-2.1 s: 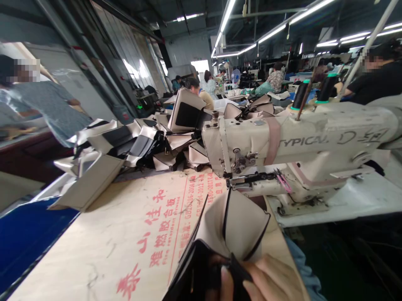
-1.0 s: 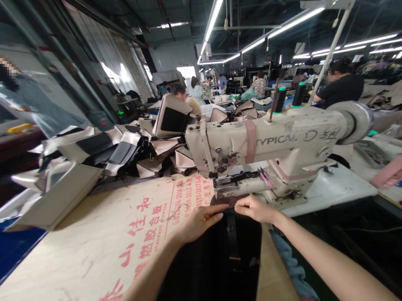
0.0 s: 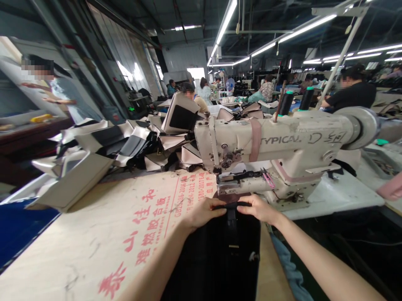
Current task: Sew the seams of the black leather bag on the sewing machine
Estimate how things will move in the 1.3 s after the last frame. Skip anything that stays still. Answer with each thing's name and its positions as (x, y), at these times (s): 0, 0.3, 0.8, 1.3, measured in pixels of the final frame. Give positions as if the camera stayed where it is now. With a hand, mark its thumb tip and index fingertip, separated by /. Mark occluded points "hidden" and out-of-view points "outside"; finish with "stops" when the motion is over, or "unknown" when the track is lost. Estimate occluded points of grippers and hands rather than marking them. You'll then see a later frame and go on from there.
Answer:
black and beige leather bag: (221, 253) (215, 255) (181, 270) (183, 272)
left hand: (227, 212)/(232, 210) (212, 214)/(216, 211) (181, 223)/(186, 221) (182, 223)/(187, 220)
right hand: (238, 209)/(234, 209) (221, 210)/(216, 209) (189, 215)/(185, 211) (191, 216)/(186, 211)

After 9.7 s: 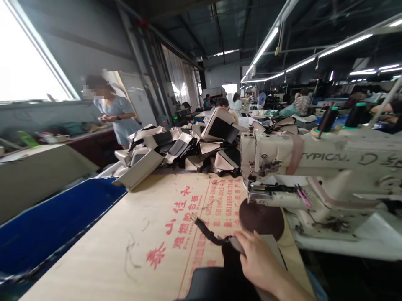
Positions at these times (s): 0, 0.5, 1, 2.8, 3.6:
black and beige leather bag: (229, 276) (257, 258) (261, 248) (271, 256) (272, 258)
right hand: (244, 253)/(233, 234) (275, 244)/(257, 229) (273, 233)/(259, 218) (281, 252)/(277, 250) (284, 237)/(280, 236)

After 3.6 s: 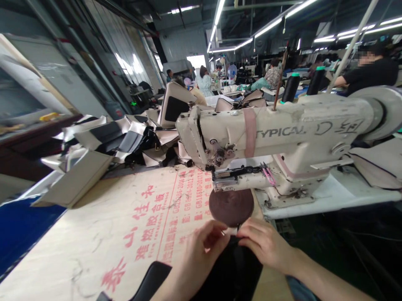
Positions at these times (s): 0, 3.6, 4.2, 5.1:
black and beige leather bag: (226, 278) (162, 193) (167, 191) (164, 187)
left hand: (231, 237)/(231, 237) (206, 186)/(202, 185) (203, 180)/(205, 189) (201, 177)/(203, 190)
right hand: (241, 244)/(238, 242) (207, 183)/(203, 186) stops

